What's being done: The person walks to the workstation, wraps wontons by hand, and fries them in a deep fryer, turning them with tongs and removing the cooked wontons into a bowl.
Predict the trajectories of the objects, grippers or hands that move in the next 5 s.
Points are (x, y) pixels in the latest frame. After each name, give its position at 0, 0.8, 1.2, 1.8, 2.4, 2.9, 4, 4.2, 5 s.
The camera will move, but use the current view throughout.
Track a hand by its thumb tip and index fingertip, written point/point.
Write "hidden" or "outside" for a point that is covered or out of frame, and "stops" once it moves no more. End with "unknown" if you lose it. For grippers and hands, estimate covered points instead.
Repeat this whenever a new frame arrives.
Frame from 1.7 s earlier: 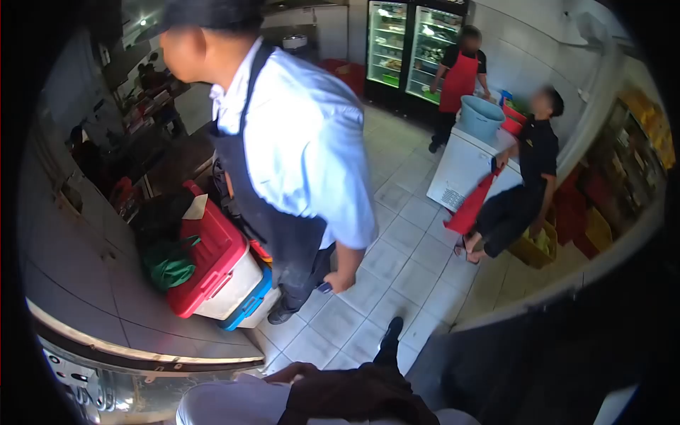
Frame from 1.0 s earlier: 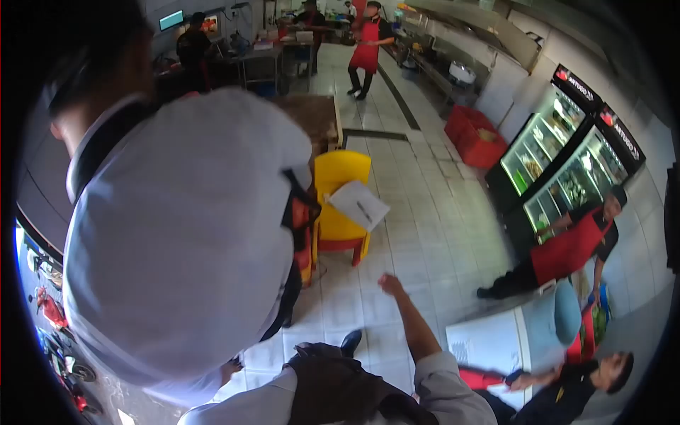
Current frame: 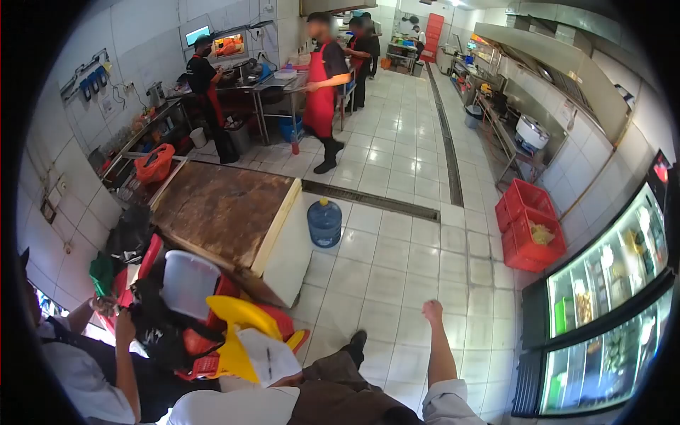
left hand: (137, 323)/(138, 317) (391, 151)/(400, 157) (393, 156)/(388, 157) (406, 97)/(407, 98) (408, 101)/(407, 102) (426, 74)/(426, 75) (435, 68)/(435, 69) (444, 63)/(444, 64) (471, 67)/(472, 67)
right hand: (423, 305)/(422, 310) (431, 219)/(432, 222) (426, 135)/(426, 136) (452, 162)/(453, 163) (443, 91)/(443, 92) (450, 108)/(450, 110) (453, 90)/(453, 91) (453, 89)/(453, 90) (474, 49)/(472, 49)

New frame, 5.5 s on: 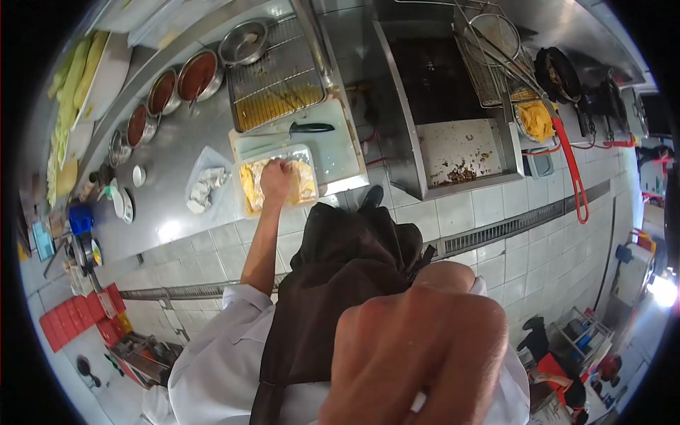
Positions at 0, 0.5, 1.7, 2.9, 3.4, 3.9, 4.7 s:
metal tongs: (508, 62) (508, 62) (527, 57) (448, 108) (443, 106) (455, 102) (454, 105)
yellow wonton: (303, 181) (298, 183) (396, 83) (428, 77) (419, 68) (426, 62) (428, 72)
left hand: (287, 165)/(284, 163) (290, 168)/(288, 169) (407, 72)/(404, 69) (288, 183)/(285, 179) (302, 189)/(294, 177) (301, 188)/(294, 187) (292, 179)/(291, 179)
right hand: outside outside (536, 79)/(536, 75) (458, 128)/(461, 120) (456, 131)/(458, 126) (464, 136)/(471, 129) (464, 141)/(472, 131)

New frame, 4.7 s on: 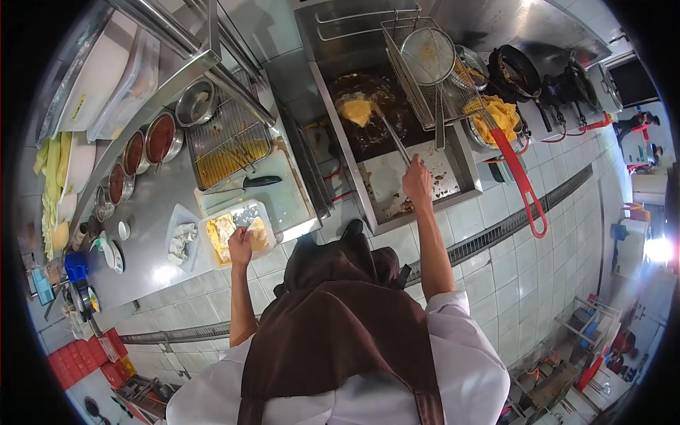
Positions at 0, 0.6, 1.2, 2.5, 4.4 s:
metal tongs: (393, 136) (416, 159) (421, 152) (414, 150) (408, 160)
yellow wonton: (253, 234) (333, 131) (402, 115) (397, 117) (379, 82)
left hand: (250, 231)/(250, 231) (329, 127)/(325, 125) (360, 131)/(361, 127) (241, 240)/(223, 227) (236, 213)/(231, 210)
right hand: (409, 171)/(416, 159) (422, 200)/(431, 195) (430, 186)/(435, 180) (419, 176)/(426, 168) (408, 199)/(421, 184)

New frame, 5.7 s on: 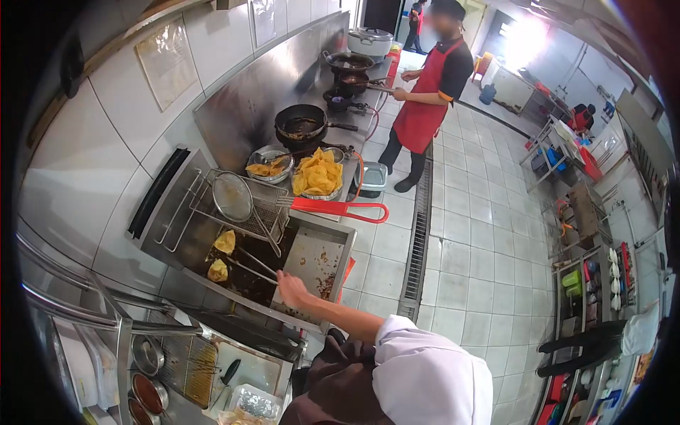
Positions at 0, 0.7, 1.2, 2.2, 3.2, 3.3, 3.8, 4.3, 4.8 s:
metal tongs: (256, 267) (270, 272) (277, 270) (293, 279) (290, 276) (289, 275) (296, 270) (298, 273) (302, 273)
yellow wonton: hidden (221, 375) (234, 358) (285, 337) (238, 315) (238, 307) (235, 272) (242, 270) (256, 266)
left hand: (226, 410)/(220, 412) (216, 381)/(206, 375) (227, 357)/(221, 349) (279, 338)/(276, 328) (233, 309)/(230, 309) (231, 299)/(229, 300) (225, 265)/(224, 269) (230, 266)/(229, 262) (242, 260)/(239, 257)
right hand: (283, 287)/(282, 278) (305, 289)/(305, 279) (309, 292)/(309, 275) (318, 299)/(321, 288) (316, 297)/(322, 286) (317, 296)/(322, 284) (323, 291)/(329, 279) (325, 297)/(330, 282) (333, 292)/(334, 282)

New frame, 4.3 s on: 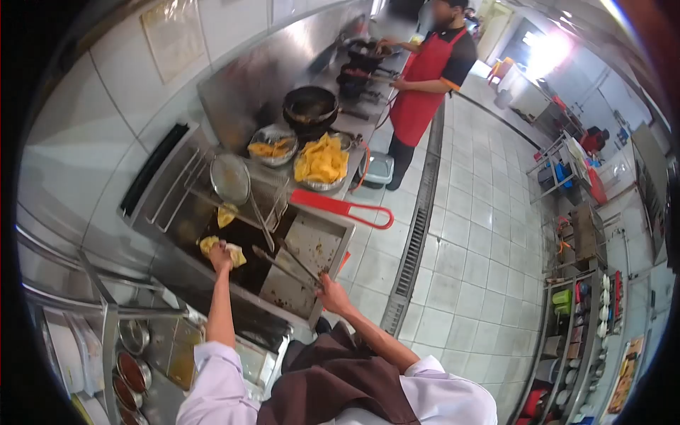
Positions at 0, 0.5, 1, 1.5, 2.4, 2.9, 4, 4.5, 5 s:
metal tongs: (291, 266) (295, 266) (271, 265) (271, 258) (274, 261) (265, 261) (266, 257) (263, 257) (258, 251)
yellow wonton: (234, 254) (251, 250) (244, 258) (249, 253) (245, 256) (245, 249) (234, 245) (239, 247) (249, 227)
left hand: (222, 249)/(221, 245) (235, 244)/(232, 240) (192, 318)/(183, 310) (199, 364)/(191, 363) (211, 382)/(202, 377) (220, 398)/(211, 395) (232, 404)/(222, 400) (239, 410)/(222, 409) (226, 402)/(220, 402)
right hand: (317, 292)/(323, 278) (325, 289)/(327, 278) (298, 282)/(294, 270) (295, 277)/(293, 273) (301, 276)/(295, 265) (287, 274)/(284, 263) (291, 270)/(290, 258) (285, 269)/(284, 255) (281, 264)/(282, 256)

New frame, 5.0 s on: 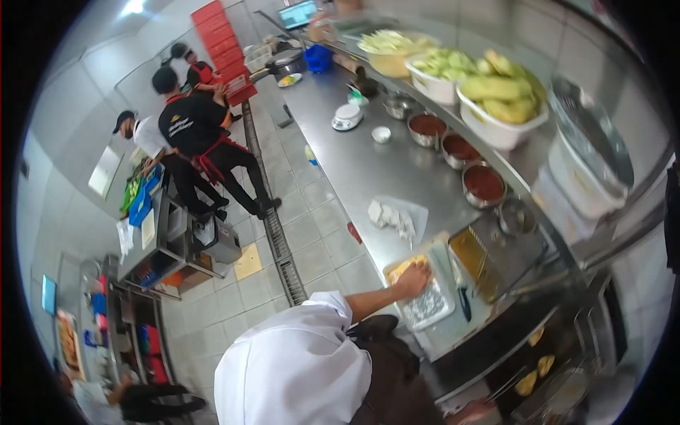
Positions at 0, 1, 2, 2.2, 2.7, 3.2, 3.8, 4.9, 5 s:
metal tongs: (508, 387) hidden outside (490, 419) (499, 401) (499, 396) (499, 395) (503, 389) (502, 389)
yellow wonton: (416, 272) (425, 273) (511, 384) (513, 386) (517, 379) (515, 374) (516, 374) (522, 370) (523, 369)
left hand: (424, 282)/(426, 274) (430, 259)/(425, 252) (513, 385)/(527, 380) (528, 367)/(540, 356) (451, 295)/(462, 290) (418, 294)/(428, 280) (416, 289)/(419, 276) (416, 286)/(413, 283) (416, 284)/(414, 280)
right hand: (486, 400)/(490, 403) (493, 377)/(495, 379) outside outside (479, 415)/(488, 416) (481, 411)/(488, 412) (480, 410)/(486, 412) (482, 404)/(490, 405) (482, 402)/(491, 403)

